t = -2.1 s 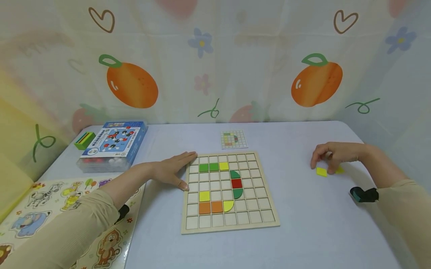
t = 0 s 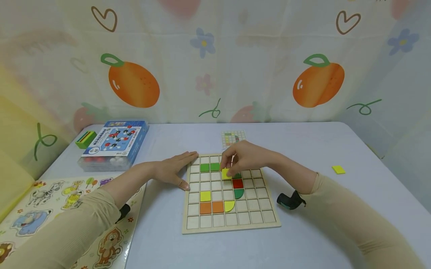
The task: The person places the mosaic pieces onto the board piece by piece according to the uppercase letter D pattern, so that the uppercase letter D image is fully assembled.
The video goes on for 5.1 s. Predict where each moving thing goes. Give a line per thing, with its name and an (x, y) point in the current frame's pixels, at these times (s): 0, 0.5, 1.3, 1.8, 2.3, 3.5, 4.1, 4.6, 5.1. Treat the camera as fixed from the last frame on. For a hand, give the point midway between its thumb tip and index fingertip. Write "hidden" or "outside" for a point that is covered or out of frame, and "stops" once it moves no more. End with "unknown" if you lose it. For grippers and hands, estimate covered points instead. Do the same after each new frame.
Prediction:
yellow square mosaic tile: (226, 174) (207, 177) (205, 186) stops
yellow square mosaic tile: (339, 170) (339, 170) (339, 170) (339, 170) (339, 170) (339, 170) (339, 170) (338, 170) (323, 166)
right hand: (221, 173) (202, 176) (201, 183) (201, 184) (209, 173) (315, 157) (332, 167) (333, 169) (317, 164)

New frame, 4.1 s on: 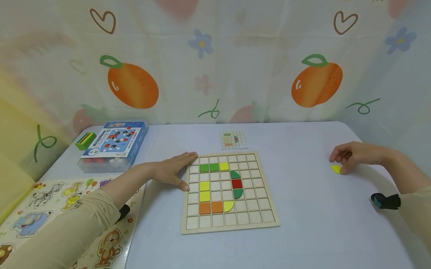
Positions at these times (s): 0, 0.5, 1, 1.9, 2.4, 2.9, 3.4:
yellow square mosaic tile: (337, 169) (337, 169) (321, 165) (233, 161) (209, 169) (203, 175) (204, 177)
right hand: (331, 166) (332, 169) (316, 163) (229, 162) (205, 166) (198, 173) (199, 175)

